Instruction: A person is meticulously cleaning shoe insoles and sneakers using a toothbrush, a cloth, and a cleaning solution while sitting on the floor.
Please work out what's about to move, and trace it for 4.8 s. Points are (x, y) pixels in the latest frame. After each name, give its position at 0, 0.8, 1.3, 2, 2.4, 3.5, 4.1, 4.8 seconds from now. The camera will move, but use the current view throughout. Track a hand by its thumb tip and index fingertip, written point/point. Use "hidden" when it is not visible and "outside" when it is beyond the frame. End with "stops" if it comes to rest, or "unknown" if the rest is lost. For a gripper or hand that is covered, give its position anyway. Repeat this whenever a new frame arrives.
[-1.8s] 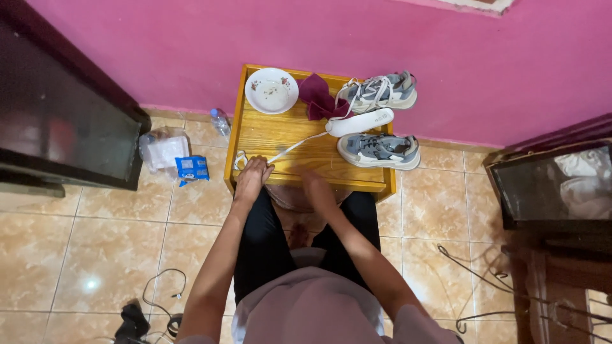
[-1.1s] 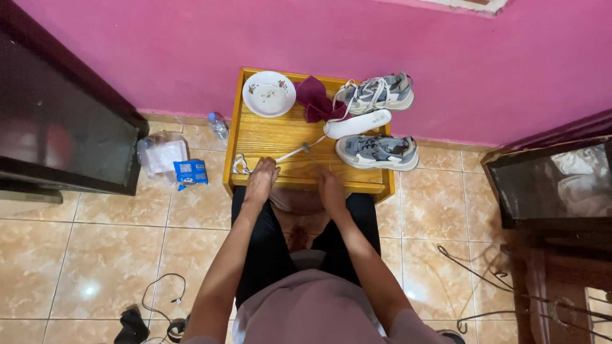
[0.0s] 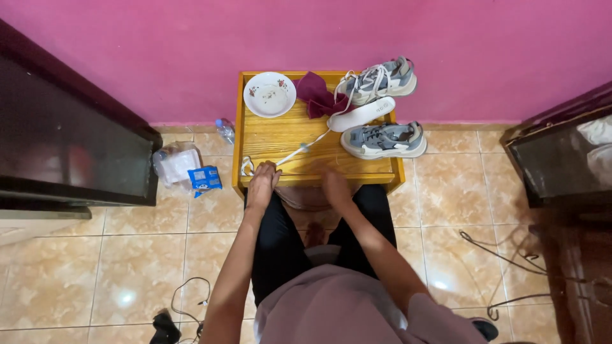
toothbrush: (312, 157) (295, 170) (291, 175) (314, 162) (301, 165) (321, 153) (309, 158) (305, 164)
right hand: (321, 173)/(313, 168) (310, 187)/(302, 175) (304, 191)/(297, 178) (319, 179)/(314, 172) (314, 183)/(306, 174) (330, 170)/(329, 172) (320, 176)/(316, 169) (317, 177)/(309, 174)

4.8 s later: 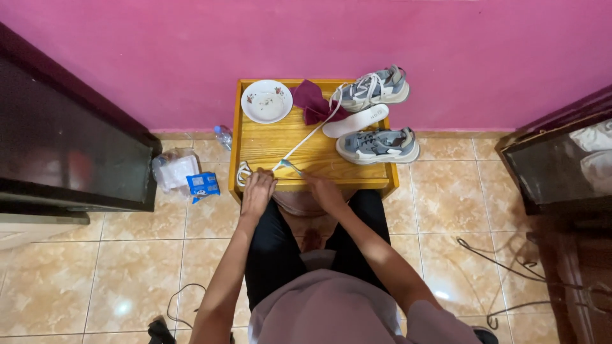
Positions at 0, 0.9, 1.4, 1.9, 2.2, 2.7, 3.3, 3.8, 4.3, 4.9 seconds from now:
white shoelace: (292, 152) (293, 159) (287, 158) (284, 160) (279, 163) (288, 160) (288, 161) (290, 162) (288, 161) (281, 162)
toothbrush: (297, 170) (299, 171) (292, 178) (285, 174) (286, 172) (287, 179) (300, 166) (304, 161) (292, 176) (307, 161)
right hand: (310, 182)/(302, 180) (314, 183)/(312, 185) (303, 192)/(302, 195) (298, 189)/(290, 180) (296, 185)/(290, 180) (296, 196)/(288, 187) (311, 185)/(304, 178) (313, 182)/(307, 172) (305, 194)/(297, 181) (316, 178)/(309, 167)

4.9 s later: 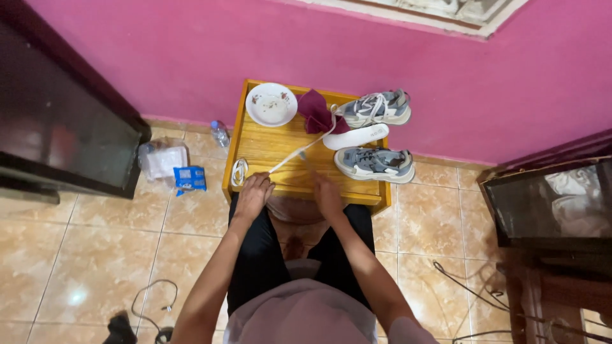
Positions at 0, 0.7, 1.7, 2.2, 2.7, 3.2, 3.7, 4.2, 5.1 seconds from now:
toothbrush: (309, 165) (291, 178) (287, 185) (297, 176) (285, 118) (278, 126) (287, 179) (289, 181) (281, 183)
right hand: (316, 183)/(310, 172) (302, 192)/(292, 183) (297, 201)/(289, 192) (308, 193)/(300, 179) (291, 127)/(288, 127) (292, 142)/(289, 135) (299, 181)/(299, 176) (303, 196)/(293, 186) (293, 199)/(284, 185)

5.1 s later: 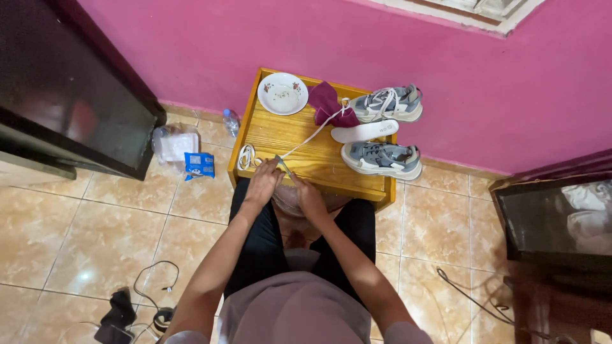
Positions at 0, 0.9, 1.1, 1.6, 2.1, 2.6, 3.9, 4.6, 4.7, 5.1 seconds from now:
toothbrush: (287, 169) (305, 162) (321, 155) (308, 160) (296, 168) (296, 167) (293, 171) (304, 161) (304, 164) (312, 159)
right hand: (297, 187)/(289, 172) (313, 178)/(307, 170) (328, 173)/(325, 160) (317, 178)/(310, 169) (310, 185)/(302, 175) (308, 188)/(297, 173) (304, 189)/(297, 182) (313, 180)/(305, 168) (319, 181)/(308, 168) (323, 180)/(318, 176)

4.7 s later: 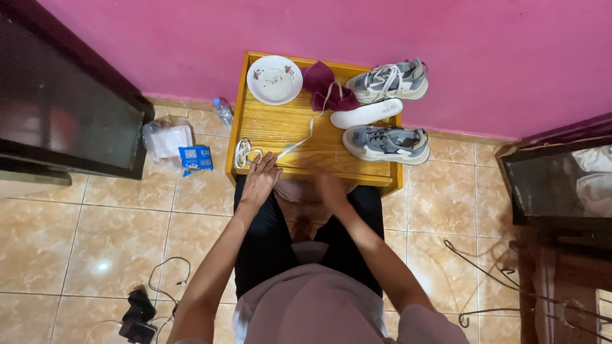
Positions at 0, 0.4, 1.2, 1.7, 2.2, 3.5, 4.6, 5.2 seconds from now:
toothbrush: (298, 159) (306, 151) (299, 163) (289, 168) (291, 163) (294, 156) (306, 156) (312, 151)
right hand: (315, 175)/(303, 162) (320, 173)/(314, 169) (310, 183)/(304, 177) (304, 184)/(291, 174) (306, 182)/(294, 168) (306, 175)/(297, 166) (315, 176)/(308, 162) (319, 169)/(312, 163)

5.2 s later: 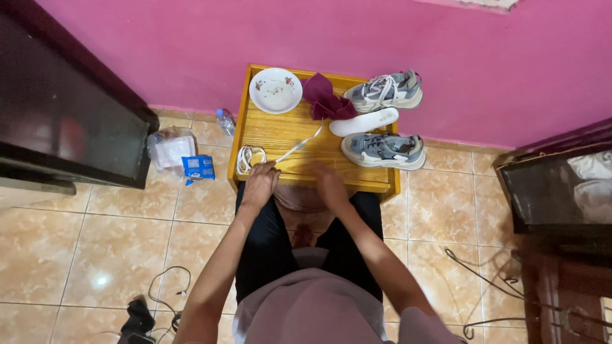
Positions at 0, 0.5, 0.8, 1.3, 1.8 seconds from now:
toothbrush: (309, 156) (314, 149) (289, 169) (308, 159) (315, 150)
right hand: (316, 173)/(309, 168) (322, 172)/(315, 161) (304, 188)/(292, 173) (318, 177)/(309, 169) (326, 167)/(318, 158)

